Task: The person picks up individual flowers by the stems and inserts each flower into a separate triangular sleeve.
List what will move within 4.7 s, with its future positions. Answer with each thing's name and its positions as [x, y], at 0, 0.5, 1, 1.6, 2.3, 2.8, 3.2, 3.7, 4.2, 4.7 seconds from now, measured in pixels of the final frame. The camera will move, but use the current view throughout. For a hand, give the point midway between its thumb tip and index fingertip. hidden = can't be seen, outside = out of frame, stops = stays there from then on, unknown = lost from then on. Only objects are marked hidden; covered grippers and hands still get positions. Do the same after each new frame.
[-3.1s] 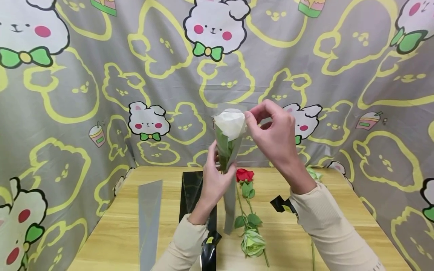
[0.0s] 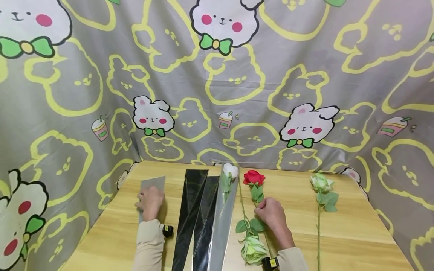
red rose: [256, 190] [261, 187] [271, 181] [276, 176] [271, 174] [274, 168] [282, 151] [311, 127] [298, 124] [268, 133]
grey triangular sleeve: [151, 197] [154, 200] [162, 202] [184, 200] [197, 198] [201, 200] [204, 201] [204, 201] [206, 201] [210, 200]
left hand: [156, 195] [151, 196] [157, 181] [184, 172] [199, 176] [200, 175] [206, 180] [212, 184] [215, 185] [219, 185]
right hand: [261, 212] [264, 206] [274, 200] [278, 196] [274, 193] [276, 187] [278, 173] [291, 140] [276, 140] [250, 152]

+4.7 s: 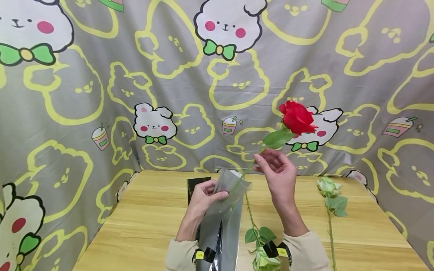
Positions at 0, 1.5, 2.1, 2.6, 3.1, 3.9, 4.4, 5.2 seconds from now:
red rose: [281, 135] [277, 165] [268, 169] [264, 170] [254, 180] [248, 173] [253, 172] [251, 168]
grey triangular sleeve: [220, 209] [226, 207] [226, 211] [232, 212] [232, 211] [237, 209] [239, 207] [231, 201]
left hand: [227, 192] [232, 199] [237, 199] [236, 195] [236, 192] [239, 181] [237, 177] [229, 169]
right hand: [260, 156] [277, 164] [271, 170] [267, 172] [257, 179] [252, 174] [264, 169] [264, 166]

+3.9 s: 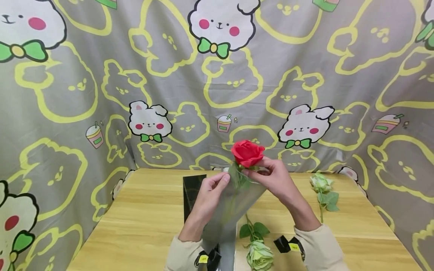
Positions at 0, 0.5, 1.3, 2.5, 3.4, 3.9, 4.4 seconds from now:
red rose: [241, 169] [247, 168] [245, 165] [240, 155] [238, 153] [237, 165] [235, 158]
grey triangular sleeve: [231, 205] [233, 202] [225, 197] [227, 192] [228, 194] [226, 202] [230, 199]
left hand: [233, 177] [231, 173] [223, 165] [228, 161] [227, 159] [228, 157] [219, 155]
right hand: [245, 171] [257, 165] [257, 162] [251, 154] [243, 153] [243, 168] [257, 151]

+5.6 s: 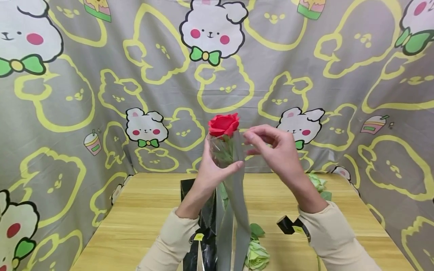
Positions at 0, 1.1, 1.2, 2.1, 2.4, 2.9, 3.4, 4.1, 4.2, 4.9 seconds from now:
red rose: [224, 143] [220, 148] [220, 148] [224, 149] [225, 153] [219, 152] [196, 142] [175, 144] [173, 144] [193, 138]
grey triangular sleeve: [233, 190] [233, 190] [233, 190] [233, 184] [235, 182] [233, 171] [214, 161] [200, 161] [200, 160] [213, 162]
left hand: [229, 143] [233, 159] [232, 160] [230, 157] [234, 154] [229, 151] [206, 139] [181, 131] [177, 130] [188, 138]
right hand: [245, 139] [237, 142] [236, 143] [248, 137] [246, 134] [242, 126] [227, 186] [225, 193] [227, 193] [230, 183]

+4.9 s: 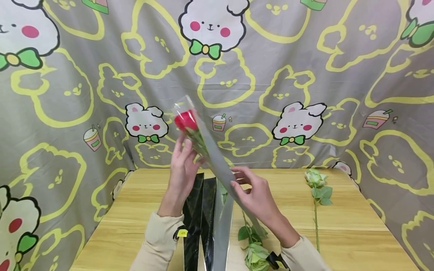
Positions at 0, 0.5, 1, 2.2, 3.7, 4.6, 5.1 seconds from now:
red rose: [193, 134] [195, 136] [158, 136] [171, 188] [167, 188] stops
grey triangular sleeve: [214, 158] [210, 167] [168, 170] [168, 216] [164, 209] stops
pale green rose: [254, 242] [254, 242] [254, 242] [256, 236] [266, 177] [269, 160] [270, 159]
black triangular sleeve: [193, 205] [193, 205] [193, 205] [193, 205] [196, 191] [195, 178] [202, 170]
left hand: [188, 133] [188, 148] [152, 145] [173, 187] [194, 197] [202, 182] [208, 188]
right hand: [231, 178] [224, 176] [254, 189] [251, 206] [269, 190] [269, 186] [270, 185]

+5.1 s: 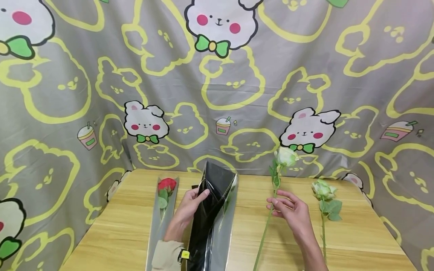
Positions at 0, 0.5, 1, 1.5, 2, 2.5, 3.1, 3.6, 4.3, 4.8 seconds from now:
pale green rose: [279, 169] [282, 169] [290, 167] [346, 180] [334, 174] [305, 172] [297, 177] [305, 183] [289, 186] [281, 192]
black triangular sleeve: [209, 203] [211, 206] [211, 208] [216, 215] [221, 216] [230, 218] [230, 215] [231, 215] [251, 218] [248, 216]
left hand: [209, 196] [209, 191] [212, 198] [223, 207] [228, 210] [235, 212] [234, 209] [236, 209] [253, 208] [255, 206]
right hand: [276, 197] [277, 196] [283, 193] [319, 189] [302, 188] [276, 192] [279, 189] [292, 186] [279, 195] [281, 197]

